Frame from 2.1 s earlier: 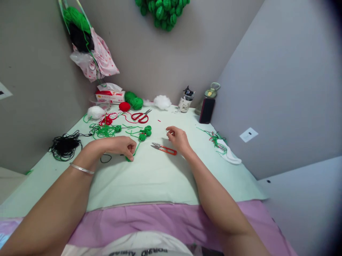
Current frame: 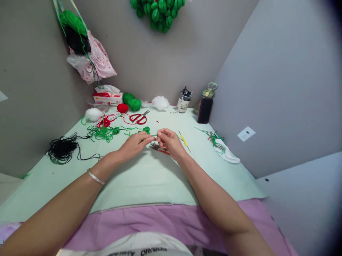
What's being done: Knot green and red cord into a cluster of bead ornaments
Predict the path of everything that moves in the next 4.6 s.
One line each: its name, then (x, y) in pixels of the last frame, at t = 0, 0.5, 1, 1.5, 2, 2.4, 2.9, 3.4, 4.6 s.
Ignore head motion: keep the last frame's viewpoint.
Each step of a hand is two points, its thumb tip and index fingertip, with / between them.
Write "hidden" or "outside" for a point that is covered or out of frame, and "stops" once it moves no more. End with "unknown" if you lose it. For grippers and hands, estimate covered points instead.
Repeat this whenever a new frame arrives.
small green and red yarn ornament with cord tail: hidden (141, 141) (145, 149) hidden hidden hidden hidden hidden (153, 145)
left hand: (154, 139)/(154, 145) (148, 128)/(151, 130) (153, 133)/(154, 137) (151, 136)/(157, 128) (150, 137)/(156, 128) (150, 137)/(156, 128) (152, 137)/(156, 129) (153, 138)/(159, 130) (152, 143)/(158, 137)

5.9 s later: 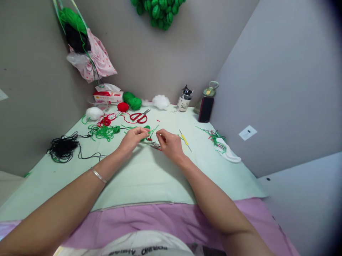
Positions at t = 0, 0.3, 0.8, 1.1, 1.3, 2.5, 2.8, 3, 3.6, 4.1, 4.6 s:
small green and red yarn ornament with cord tail: (149, 139) (152, 139) (155, 137) (152, 141) (152, 144) (159, 152) (161, 151) stops
cluster of green and red yarn beads: (146, 131) (146, 131) (146, 131) (146, 131) (146, 131) (146, 131) (144, 132) (147, 130) (158, 136) (152, 136) (153, 138)
left hand: (150, 134)/(147, 136) (149, 132)/(146, 134) (148, 128)/(150, 129) (155, 140)/(158, 140) (154, 140)/(158, 140) (148, 134)/(145, 132) (145, 139)/(143, 134) (147, 132)/(145, 130) (155, 151)/(157, 146) (153, 134)/(154, 135) (154, 136)/(146, 143)
right hand: (158, 136)/(156, 137) (158, 136)/(156, 137) (158, 134)/(156, 135) (157, 132)/(158, 135) (159, 129)/(161, 132) (166, 125)/(167, 130) (165, 127)/(164, 126) (165, 129)/(161, 126) (157, 132)/(159, 139) (158, 133)/(154, 134) (165, 127)/(165, 123)

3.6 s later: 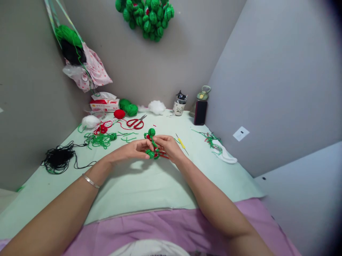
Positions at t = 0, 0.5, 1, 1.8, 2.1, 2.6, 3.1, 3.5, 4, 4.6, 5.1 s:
small green and red yarn ornament with cord tail: (156, 155) (156, 155) (157, 154) (135, 155) (147, 152) (146, 152) (147, 153) (147, 152) (145, 152) (140, 154) (139, 161)
cluster of green and red yarn beads: (151, 142) (146, 143) (146, 145) (142, 142) (141, 142) (141, 143) (142, 146) (142, 144) (143, 139) (143, 142) (146, 152)
left hand: (151, 157)/(153, 151) (148, 139)/(150, 140) (150, 141)/(143, 149) (149, 140)/(149, 143) (149, 141)/(149, 142) (149, 141)/(149, 143) (150, 141)/(148, 144) (148, 137)/(146, 144) (151, 138)/(149, 139) (150, 139)/(148, 140) (153, 146)/(151, 148)
right hand: (153, 138)/(155, 144) (154, 139)/(150, 139) (160, 133)/(160, 128) (154, 136)/(155, 137) (153, 138)/(153, 139) (154, 139)/(152, 140) (152, 141)/(150, 142) (154, 139)/(149, 139) (148, 143)/(149, 149) (149, 143)/(151, 148) (150, 142)/(150, 143)

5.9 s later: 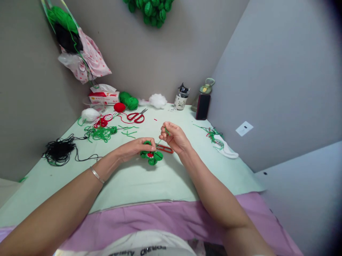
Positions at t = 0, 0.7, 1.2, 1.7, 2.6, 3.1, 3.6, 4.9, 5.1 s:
small green and red yarn ornament with cord tail: (150, 155) (156, 152) (156, 147) (152, 141) (147, 131) (147, 130) (147, 131) (149, 131) (150, 134)
cluster of green and red yarn beads: (151, 154) (154, 151) (153, 145) (153, 147) (148, 140) (147, 141) (148, 141) (147, 142) (148, 146)
left hand: (157, 149)/(153, 151) (158, 152)/(159, 150) (155, 139)/(157, 143) (157, 144)/(155, 145) (149, 129)/(148, 133) (148, 127)/(148, 132) (149, 129)/(148, 132) (151, 132)/(149, 133) (153, 135)/(150, 136)
right hand: (163, 122)/(165, 128) (169, 118)/(169, 123) (169, 119)/(169, 122) (164, 123)/(164, 123) (160, 127)/(160, 126) (159, 126)/(159, 127) (156, 130)/(157, 130) (153, 131)/(152, 132) (153, 135)/(150, 137)

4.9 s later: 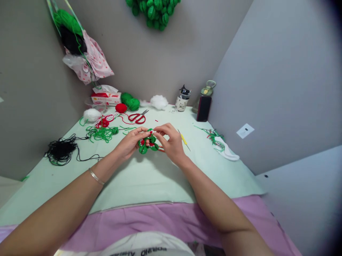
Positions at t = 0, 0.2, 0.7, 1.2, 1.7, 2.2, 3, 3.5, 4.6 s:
cluster of green and red yarn beads: (149, 143) (149, 147) (149, 148) (147, 149) (147, 150) (148, 150) (147, 152) (150, 152) (150, 152)
left hand: (152, 133)/(151, 134) (154, 136)/(151, 137) (154, 137)/(151, 139) (154, 140)/(149, 139) (154, 140)/(149, 141) (154, 140)/(154, 140) (155, 142)/(153, 143) (156, 143)/(152, 144) (156, 143)/(156, 142)
right hand: (154, 132)/(153, 133) (154, 136)/(152, 138) (152, 138)/(151, 140) (151, 141)/(146, 145) (153, 140)/(149, 143) (154, 135)/(152, 136) (152, 138)/(152, 139) (153, 138)/(153, 140) (168, 122)/(168, 125)

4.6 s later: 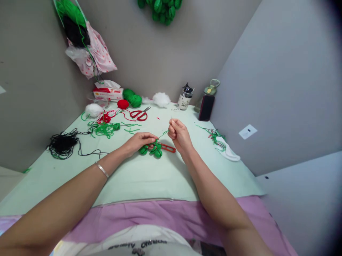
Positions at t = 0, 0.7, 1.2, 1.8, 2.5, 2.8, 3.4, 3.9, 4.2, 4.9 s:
cluster of green and red yarn beads: (152, 149) (148, 138) (148, 138) (150, 141) (151, 141) (150, 141) (150, 149) (151, 154) (150, 154) (145, 140)
left hand: (158, 140)/(158, 139) (150, 128)/(149, 127) (151, 129)/(150, 128) (153, 131)/(151, 131) (155, 133)/(153, 133) (157, 136)/(155, 135) (159, 140)/(157, 142) (162, 145)/(159, 148) (162, 145)/(159, 147) (154, 131)/(152, 132)
right hand: (171, 120)/(171, 123) (158, 132)/(157, 134) (157, 135)/(155, 137) (156, 136)/(154, 138) (154, 135)/(155, 137) (156, 137)/(155, 131) (158, 133)/(158, 134) (162, 129)/(163, 131) (164, 125)/(168, 129) (160, 129)/(159, 131)

